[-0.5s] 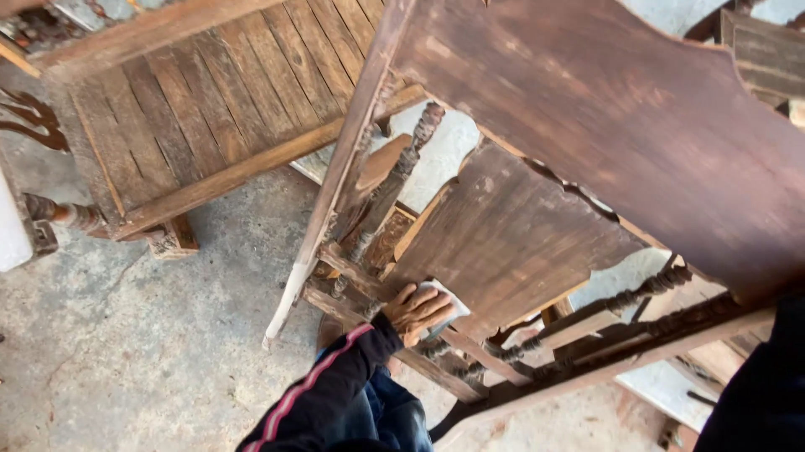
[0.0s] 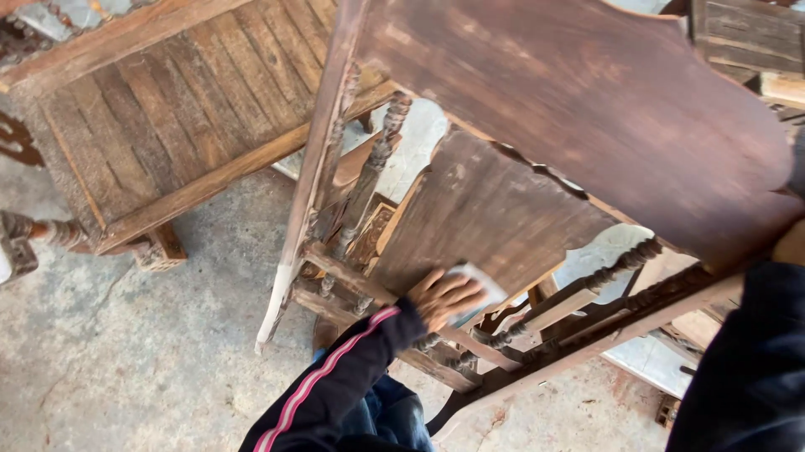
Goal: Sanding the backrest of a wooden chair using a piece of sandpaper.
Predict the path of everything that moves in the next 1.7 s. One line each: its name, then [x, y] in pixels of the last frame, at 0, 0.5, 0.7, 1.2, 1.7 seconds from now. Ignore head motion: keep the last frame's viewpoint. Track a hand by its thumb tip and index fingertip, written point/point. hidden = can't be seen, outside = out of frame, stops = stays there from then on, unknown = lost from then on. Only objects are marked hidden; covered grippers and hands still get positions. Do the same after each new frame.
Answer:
pale gray sandpaper piece: [477, 291] [505, 292] [507, 290] [495, 277] [438, 236]
left hand: [461, 298]/[491, 285] [481, 316]/[515, 298] [490, 308]/[517, 295] [467, 296]/[504, 277] [423, 263]/[448, 233]

